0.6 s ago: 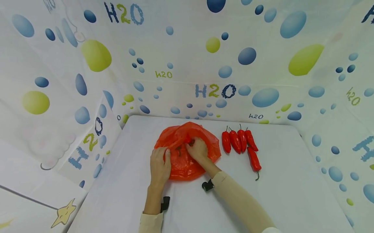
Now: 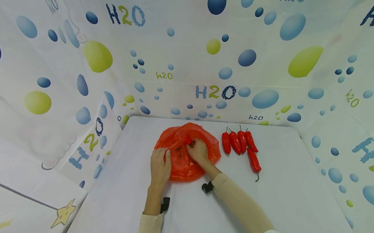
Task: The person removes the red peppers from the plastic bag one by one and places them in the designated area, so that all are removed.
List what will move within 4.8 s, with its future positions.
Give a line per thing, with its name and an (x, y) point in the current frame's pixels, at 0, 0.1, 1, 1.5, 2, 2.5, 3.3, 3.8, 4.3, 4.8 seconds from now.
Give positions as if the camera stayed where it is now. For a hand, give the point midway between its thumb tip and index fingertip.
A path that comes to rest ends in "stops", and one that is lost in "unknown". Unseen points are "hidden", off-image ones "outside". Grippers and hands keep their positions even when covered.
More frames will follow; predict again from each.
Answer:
red pepper: (189, 140) (189, 140) (191, 140) (193, 139) (194, 139) (196, 138) (201, 139) (207, 140) (215, 143) (227, 146)
right hand: (184, 143) (184, 143) (187, 142) (188, 140) (191, 140) (195, 142) (202, 144) (210, 147) (216, 151) (226, 154)

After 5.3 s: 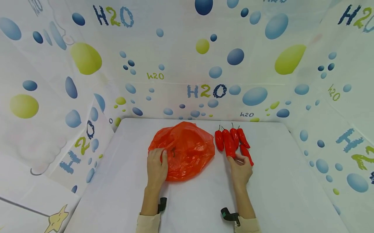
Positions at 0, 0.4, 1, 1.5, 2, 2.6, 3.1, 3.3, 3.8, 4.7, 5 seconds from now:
red pepper: (229, 145) (234, 147) (238, 152) (240, 154) (242, 155) stops
right hand: (228, 155) (233, 157) (237, 161) (238, 163) (241, 164) (241, 164) (241, 162) (240, 159) (234, 153) (208, 147) (201, 147)

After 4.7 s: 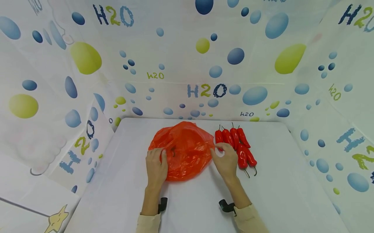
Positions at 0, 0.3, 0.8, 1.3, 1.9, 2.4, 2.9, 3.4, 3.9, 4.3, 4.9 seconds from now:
right hand: (209, 147) (202, 146) (190, 145) (181, 145) (173, 142) (169, 143) (168, 143) (168, 143) (172, 144) (174, 141) (176, 141)

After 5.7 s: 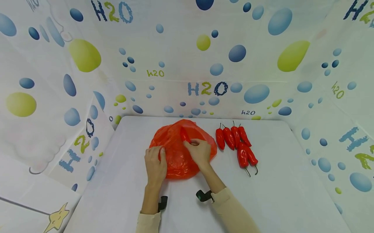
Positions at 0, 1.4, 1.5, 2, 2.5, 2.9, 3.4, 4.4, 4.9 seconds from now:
red pepper: (185, 136) (200, 141) (202, 142) (215, 144) (227, 148) (232, 150) (234, 153) (232, 155) (221, 153)
right hand: (182, 141) (198, 149) (201, 149) (213, 151) (224, 155) (229, 157) (231, 160) (232, 160) (224, 150)

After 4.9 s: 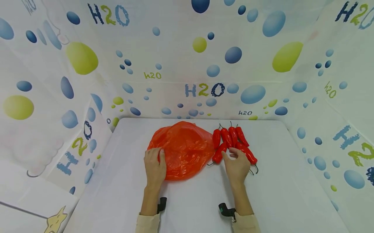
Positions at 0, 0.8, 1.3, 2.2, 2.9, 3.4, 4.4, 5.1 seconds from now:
red pepper: hidden hidden hidden hidden hidden (169, 150) (175, 147) (182, 141)
right hand: (221, 150) (179, 148) (166, 148) (162, 155) (160, 152) (160, 150) (166, 148) (173, 148)

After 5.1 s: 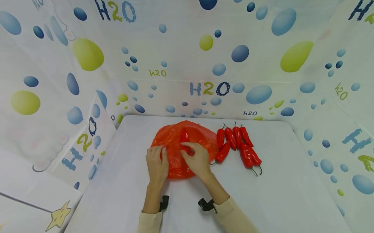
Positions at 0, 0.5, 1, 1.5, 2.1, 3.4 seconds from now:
red pepper: (185, 140) (195, 139) (210, 136) (219, 139) (221, 141) (227, 151)
right hand: (177, 147) (186, 144) (202, 140) (211, 140) (212, 144) (216, 157)

